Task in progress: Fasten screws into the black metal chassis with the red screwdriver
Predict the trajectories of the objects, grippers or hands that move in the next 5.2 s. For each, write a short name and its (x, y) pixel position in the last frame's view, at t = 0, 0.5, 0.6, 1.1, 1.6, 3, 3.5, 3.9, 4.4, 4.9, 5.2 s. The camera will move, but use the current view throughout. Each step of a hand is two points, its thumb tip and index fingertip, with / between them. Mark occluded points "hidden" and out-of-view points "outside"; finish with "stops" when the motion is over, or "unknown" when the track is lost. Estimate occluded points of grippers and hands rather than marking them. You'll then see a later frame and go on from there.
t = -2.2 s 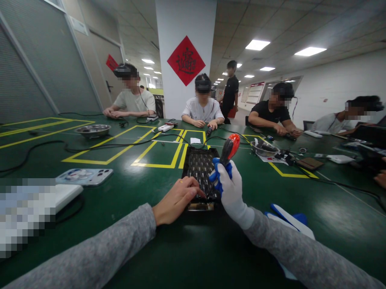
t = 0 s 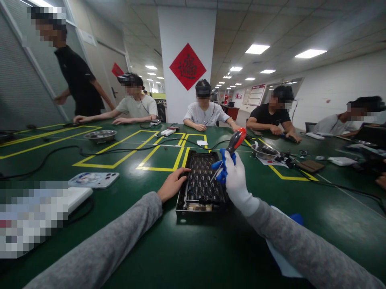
red and black screwdriver: (230, 151) (224, 158) stops
left hand: (185, 177)/(191, 170) (190, 174)/(194, 168) (200, 178)/(201, 178) (212, 192)/(211, 192) (210, 190)/(210, 190) (210, 192)/(212, 194) stops
right hand: (227, 153)/(222, 154) (223, 161)/(218, 162) (223, 162)/(218, 161) (219, 165)/(215, 165) (221, 164)/(216, 165) stops

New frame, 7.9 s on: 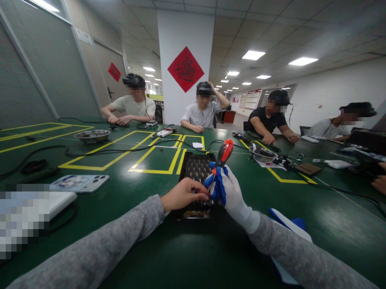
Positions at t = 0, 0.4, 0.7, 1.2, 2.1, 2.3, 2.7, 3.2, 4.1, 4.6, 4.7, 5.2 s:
red and black screwdriver: (221, 161) (220, 160) (220, 159) (221, 160) (220, 159) (221, 159) (221, 160) (221, 160) (222, 160) (230, 163) (224, 169) (210, 175)
left hand: (208, 199)/(209, 199) (208, 198)/(208, 199) (209, 200)/(207, 198) (209, 199)/(207, 197) (209, 202)/(207, 199) (208, 198)/(208, 199) (208, 201)/(207, 200) (208, 202)/(206, 200) (208, 202)/(207, 199) (191, 171)/(188, 179) (190, 171)/(182, 181) (190, 171)/(178, 181)
right hand: (221, 169)/(214, 167) (220, 169)/(214, 168) (221, 169)/(215, 166) (221, 169)/(214, 166) (220, 169)/(214, 167) (221, 169)/(213, 167) (221, 169)/(213, 167) (220, 170)/(213, 166) (223, 169)/(215, 165) (224, 169)/(220, 163) (217, 171)/(214, 165) (204, 179)/(201, 174)

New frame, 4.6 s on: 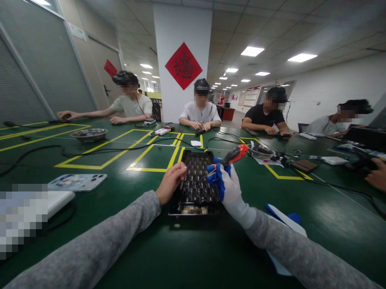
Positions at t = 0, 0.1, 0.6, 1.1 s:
red and black screwdriver: (227, 161) (221, 167) (207, 173) (226, 167)
left hand: (189, 169)/(186, 176) (188, 169)/(180, 179) (188, 168)/(176, 178) (193, 174)/(186, 175)
right hand: (221, 166)/(217, 161) (214, 169)/(212, 163) (201, 176)/(199, 172) (221, 166)/(218, 161)

